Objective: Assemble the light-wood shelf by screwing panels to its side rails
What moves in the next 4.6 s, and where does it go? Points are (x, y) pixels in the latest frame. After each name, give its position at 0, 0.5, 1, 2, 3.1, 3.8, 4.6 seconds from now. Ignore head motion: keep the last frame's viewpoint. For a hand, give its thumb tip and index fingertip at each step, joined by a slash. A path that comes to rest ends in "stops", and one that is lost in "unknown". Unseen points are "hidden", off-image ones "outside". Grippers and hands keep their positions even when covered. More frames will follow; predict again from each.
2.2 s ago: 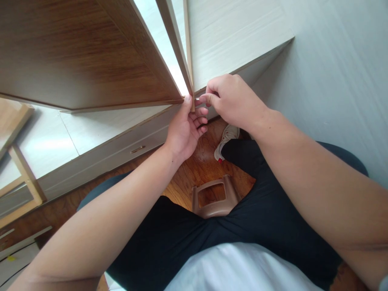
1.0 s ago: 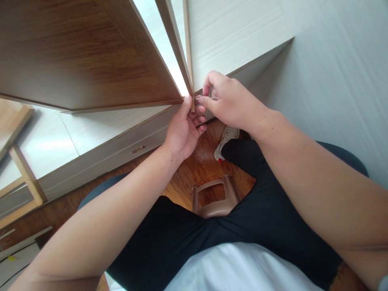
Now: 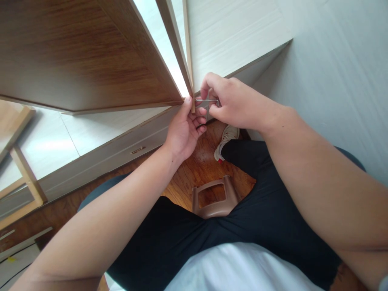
left hand: (188, 89)/(201, 100) (186, 87)/(203, 103) (186, 92)/(205, 108) (191, 89)/(199, 102) stops
right hand: (206, 111)/(203, 104) (207, 108)/(203, 105) (205, 114)/(202, 105) (202, 102)/(201, 103) (216, 101)/(217, 108) (210, 99)/(218, 114) (213, 101)/(221, 97)

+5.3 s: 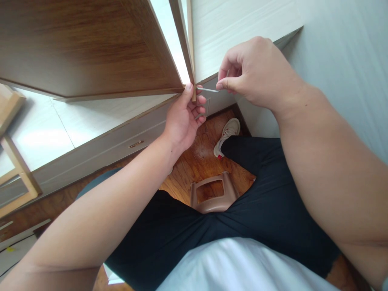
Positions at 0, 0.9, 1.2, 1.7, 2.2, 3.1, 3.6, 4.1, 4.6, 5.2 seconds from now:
right hand: (224, 86)/(222, 87) (217, 89)/(227, 100) (217, 88)/(226, 101) (207, 90)/(221, 106) (211, 95)/(221, 105) (209, 94)/(216, 105) (201, 94)/(214, 97) (202, 88)/(216, 98) (201, 94)/(214, 93) (208, 101)/(215, 105)

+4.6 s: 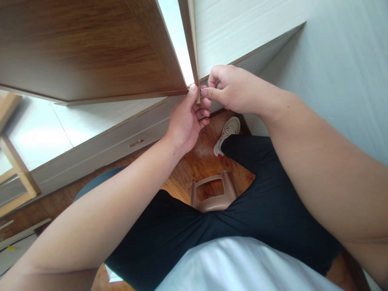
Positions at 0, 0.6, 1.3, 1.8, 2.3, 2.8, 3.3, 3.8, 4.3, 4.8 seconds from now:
silver L-shaped hex key: (204, 89) (211, 90) (210, 90) (210, 90) (210, 90) (212, 91) (211, 89) (204, 89) (211, 90) (213, 88)
left hand: (194, 79)/(207, 93) (194, 77)/(208, 93) (194, 82)/(208, 91) (193, 83)/(209, 89) (192, 83)/(210, 90) (195, 82)/(209, 91) (193, 82)/(205, 92) (194, 82)/(210, 101) (193, 83)/(214, 106) (196, 82)/(211, 100)
right hand: (201, 94)/(214, 93) (208, 101)/(215, 105) (203, 105)/(214, 108) (210, 102)/(220, 105) (209, 102)/(217, 107) (211, 100)/(218, 101) (213, 97)/(224, 104) (205, 92)/(221, 110) (202, 102)/(223, 110) (207, 93)/(224, 105)

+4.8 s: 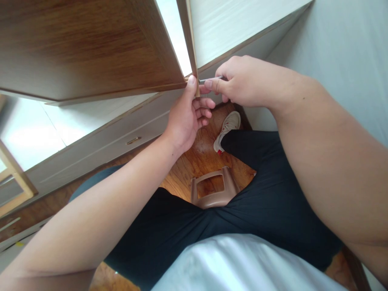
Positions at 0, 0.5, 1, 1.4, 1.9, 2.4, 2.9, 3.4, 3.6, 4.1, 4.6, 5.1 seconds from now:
silver L-shaped hex key: (211, 79) (203, 80) (203, 80) (202, 81) (208, 83) (206, 83) (206, 83) (202, 87) (203, 89) (211, 87) stops
right hand: (205, 85)/(223, 98) (208, 86)/(221, 96) (209, 79)/(229, 103) (207, 79)/(227, 94) (203, 94)/(220, 106) (200, 105)/(209, 109) (206, 91)/(218, 102) (202, 88)/(218, 93) (203, 87)/(219, 95) (216, 84)/(229, 99) (207, 82)/(234, 91) (223, 91)/(234, 101)

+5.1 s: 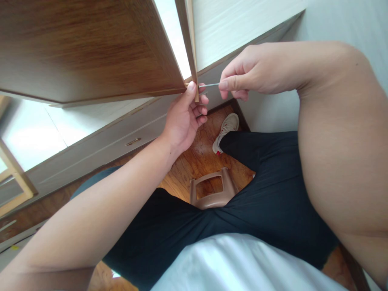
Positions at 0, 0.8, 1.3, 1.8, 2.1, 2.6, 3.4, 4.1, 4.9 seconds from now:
right hand: (224, 89)/(236, 100) (222, 83)/(235, 98) (219, 85)/(233, 88) (223, 85)/(229, 83) (227, 95)/(229, 86) (220, 93)/(229, 98) (216, 84)/(228, 96) (216, 84)/(229, 94) (227, 85)/(221, 86)

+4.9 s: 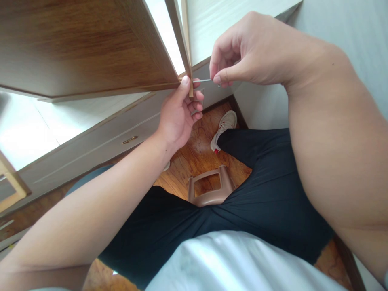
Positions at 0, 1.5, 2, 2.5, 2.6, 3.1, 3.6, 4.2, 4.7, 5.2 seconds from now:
silver L-shaped hex key: (205, 80) (201, 76) (207, 83) (201, 76) (201, 74) (204, 65) (201, 64) (203, 66) stops
left hand: (188, 67)/(199, 83) (178, 71)/(184, 67) (181, 71)/(187, 68) (184, 68)/(193, 68) (185, 68)/(194, 67) (185, 68)/(189, 66) (183, 65)/(189, 62) (185, 69)/(195, 70) (185, 61)/(196, 71) (187, 60)/(199, 79)
right hand: (222, 80)/(216, 82) (224, 81)/(212, 85) (219, 73)/(206, 82) (205, 78)/(198, 77) (208, 73)/(200, 74) (209, 72)/(212, 68) (206, 70)/(207, 67) (206, 75)/(210, 69) (203, 75)/(209, 69) (203, 71)/(202, 75)

